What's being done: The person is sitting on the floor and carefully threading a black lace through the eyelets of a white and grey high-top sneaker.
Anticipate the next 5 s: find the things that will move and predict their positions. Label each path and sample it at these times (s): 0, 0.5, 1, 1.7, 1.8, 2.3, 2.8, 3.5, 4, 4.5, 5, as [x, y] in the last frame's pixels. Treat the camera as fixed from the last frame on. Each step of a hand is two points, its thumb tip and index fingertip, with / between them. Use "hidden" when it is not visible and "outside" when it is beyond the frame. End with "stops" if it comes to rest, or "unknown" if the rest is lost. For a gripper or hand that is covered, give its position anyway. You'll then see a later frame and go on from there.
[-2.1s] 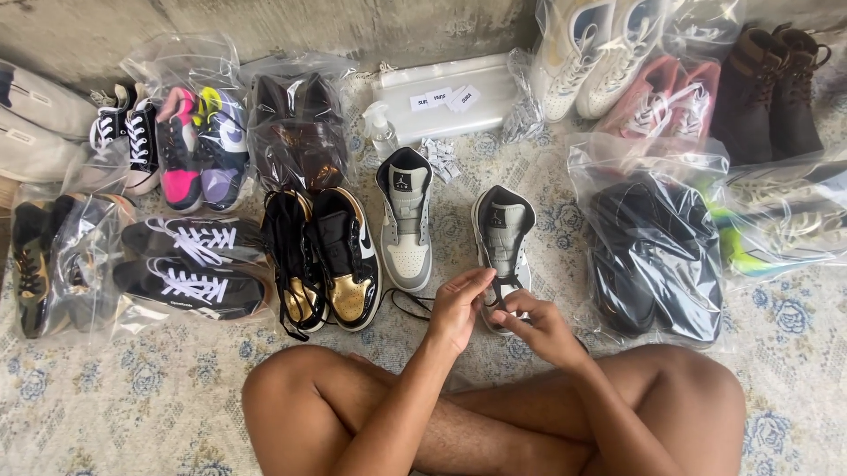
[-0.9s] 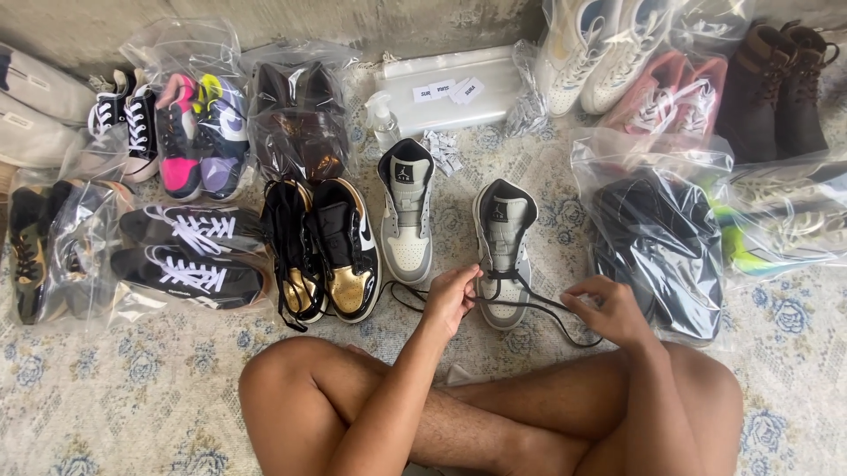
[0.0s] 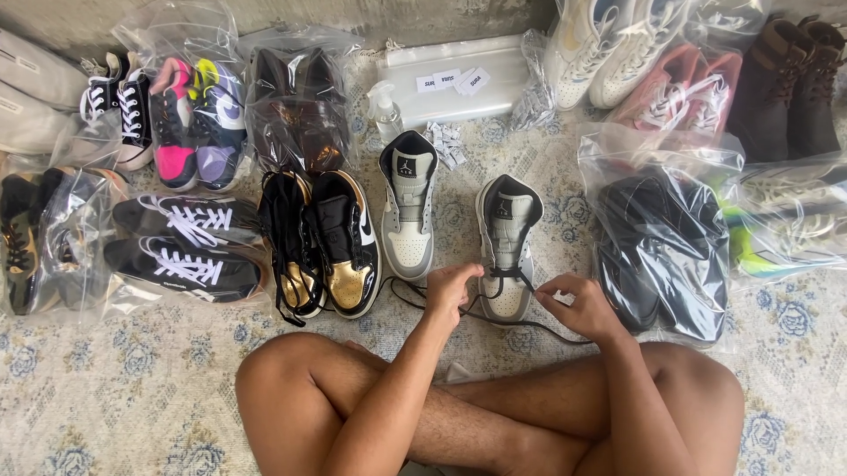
black shoelace: [511, 283] [509, 280] [503, 275] [497, 281] [498, 280] [499, 277] [511, 275] [509, 267] [489, 262] [497, 261] [502, 261]
left hand: [482, 267]/[478, 272] [487, 262]/[482, 265] [489, 261]/[487, 261] [490, 258]/[489, 263] [486, 260]/[488, 266] [505, 277]/[491, 278] [497, 265]/[491, 278] [496, 305]/[526, 278] [339, 236]/[367, 198] [347, 227]/[373, 203] [367, 228]/[393, 208]
right hand: [543, 299]/[538, 293] [542, 300]/[537, 293] [521, 268]/[514, 257] [506, 264]/[505, 259] [508, 263]/[509, 259] [513, 266]/[513, 262] [540, 259]/[537, 261] [542, 261]/[540, 261] [545, 258]/[542, 259] [575, 259]/[572, 258] [610, 255]/[604, 253]

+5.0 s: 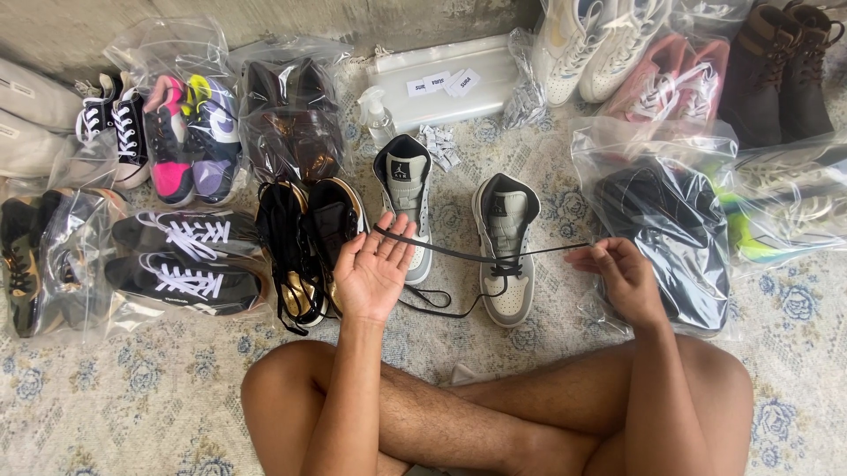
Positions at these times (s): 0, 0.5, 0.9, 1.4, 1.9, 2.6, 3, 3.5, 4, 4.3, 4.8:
black shoelace: [495, 260] [503, 261] [505, 262] [503, 264] [499, 271] [506, 268] [509, 266] stops
left hand: [360, 235]/[385, 214] [387, 237]/[413, 218] [415, 240]/[430, 223] [451, 244]/[448, 225] [505, 249]/[477, 237] [503, 248]/[472, 241] [501, 250]/[466, 247] [488, 251]/[471, 253] [460, 244]/[440, 215] [506, 262]/[464, 213] [499, 264]/[463, 215]
right hand: [601, 249]/[596, 248] [661, 252]/[658, 250] [647, 249]/[642, 246] [634, 230]/[625, 234] [514, 262]/[514, 259] [530, 262]/[535, 262] [575, 268]/[577, 267] [592, 254]/[594, 254] [595, 247]/[591, 253] [596, 250]/[594, 254] [625, 243]/[616, 243]

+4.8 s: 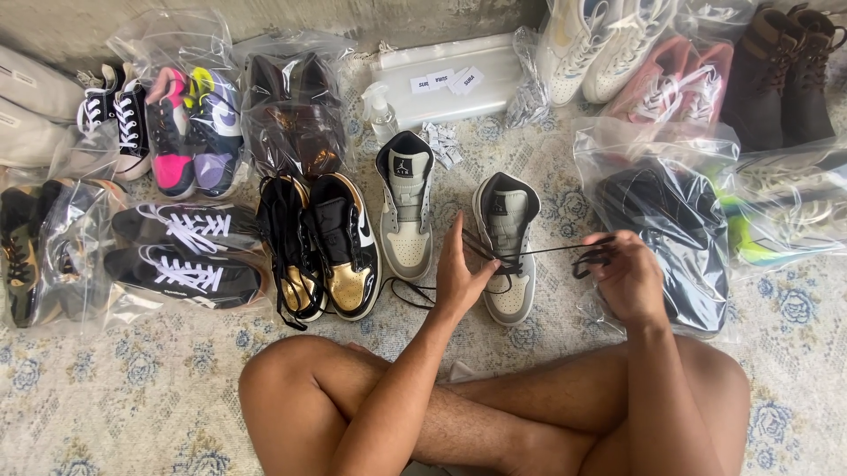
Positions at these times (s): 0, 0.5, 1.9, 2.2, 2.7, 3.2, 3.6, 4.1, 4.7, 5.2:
black shoelace: [511, 259] [516, 257] [540, 248] [542, 248] [557, 253] [555, 258] stops
left hand: [498, 262]/[462, 213] [494, 263]/[471, 217] [499, 266]/[499, 261] [497, 263]/[493, 263] [499, 271]/[504, 244] [499, 264]/[502, 248] [496, 258]/[491, 254] [520, 296]/[497, 250] [517, 292]/[494, 245] [518, 290]/[494, 240]
right hand: [624, 243]/[616, 243] [665, 244]/[659, 245] [747, 229]/[739, 233] [735, 216]/[726, 215] [805, 218]/[797, 214] unknown

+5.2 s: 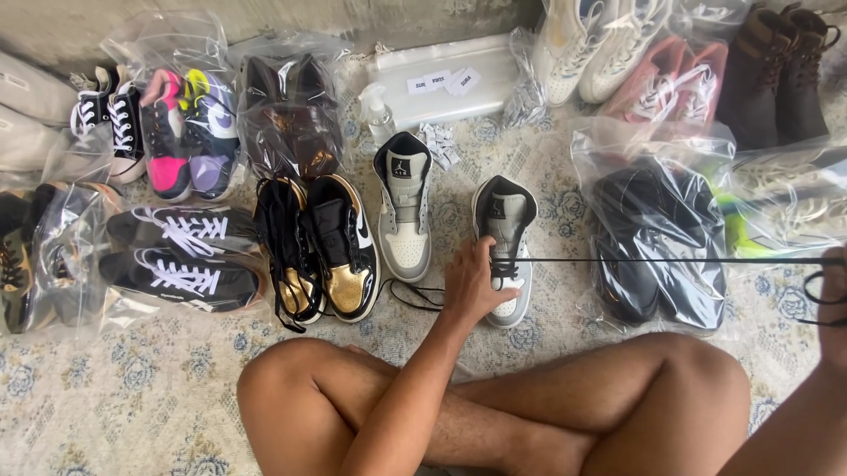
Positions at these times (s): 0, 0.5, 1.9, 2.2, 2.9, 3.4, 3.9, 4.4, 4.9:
black shoelace: [556, 260] [563, 260] [455, 291] [505, 284] [484, 284] [481, 278] [443, 273] [453, 270] [475, 261]
left hand: [514, 291]/[489, 241] [513, 291]/[489, 240] [514, 299]/[501, 232] [517, 291]/[510, 240] [450, 306]/[431, 311] [416, 300]/[406, 319] [420, 309]/[416, 326] [434, 300]/[436, 318] [462, 206]/[433, 178]
right hand: outside outside [311, 423]/[316, 416] [609, 322]/[604, 321] [649, 279]/[643, 291] [593, 249]/[594, 270] [462, 183]/[447, 179] [478, 223]/[460, 212] [510, 314]/[499, 305]

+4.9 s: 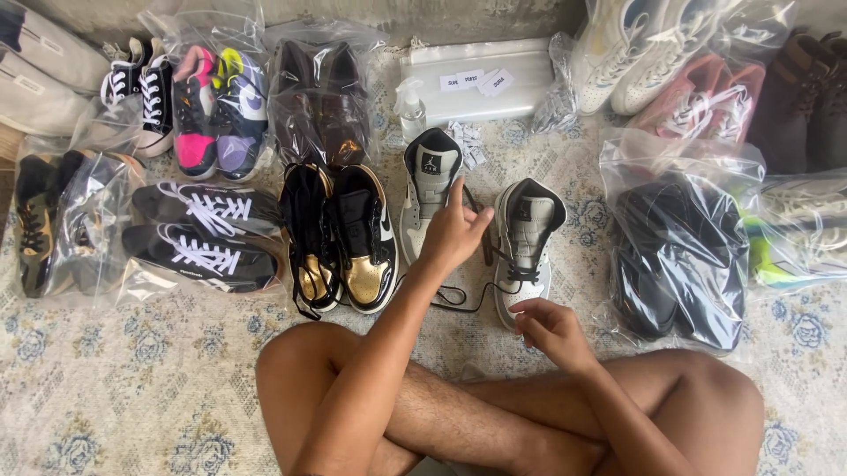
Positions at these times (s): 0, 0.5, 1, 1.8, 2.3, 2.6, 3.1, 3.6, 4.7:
black shoelace: [495, 264] [494, 261] [502, 269] [524, 282] [533, 281] [543, 284] [535, 302] [498, 272] [500, 269]
left hand: [488, 209]/[459, 177] [498, 300]/[492, 297] [543, 380]/[537, 375] [510, 293]/[498, 292] [489, 293]/[476, 290] [492, 302]/[478, 292] [537, 310]/[547, 300] [431, 274]/[428, 291] [396, 283]/[386, 302]
right hand: [525, 320]/[514, 310] [510, 319]/[508, 323] [540, 288]/[522, 295] [579, 285]/[571, 314] [684, 291]/[681, 316] [785, 293]/[770, 312] [558, 299]/[568, 328] [559, 269]/[562, 294] [605, 249]/[603, 256]

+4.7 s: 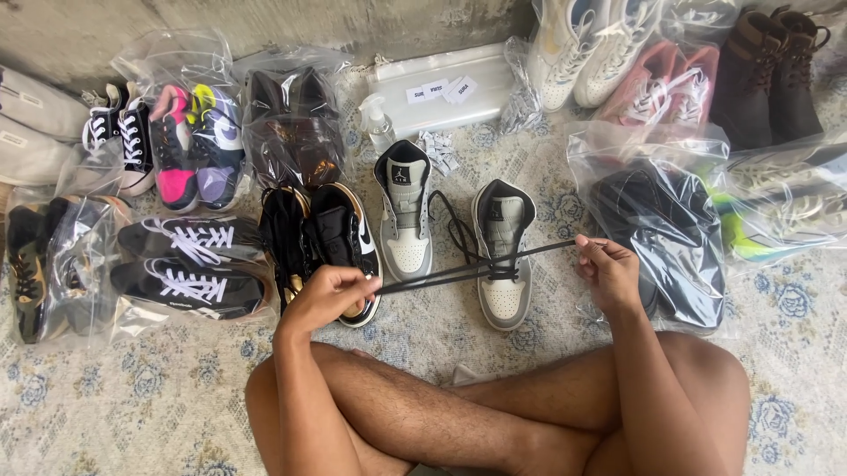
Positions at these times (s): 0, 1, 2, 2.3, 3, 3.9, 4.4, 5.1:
black shoelace: [479, 266] [482, 274] [493, 271] [492, 271] [504, 284] [493, 284] [524, 286] [522, 283]
left hand: [378, 288]/[370, 307] [454, 288]/[449, 269] [503, 294]/[505, 300] [502, 295]/[506, 301] [471, 335]/[468, 343] [449, 292]/[443, 289] [512, 266]/[515, 261] [512, 272]/[520, 260]
right hand: [582, 236]/[581, 244] [534, 267]/[539, 267] [513, 278]/[507, 275] [505, 285]/[502, 280] [567, 252]/[567, 246] [545, 259]/[553, 252] [533, 257]/[542, 256] [525, 260]/[530, 260]

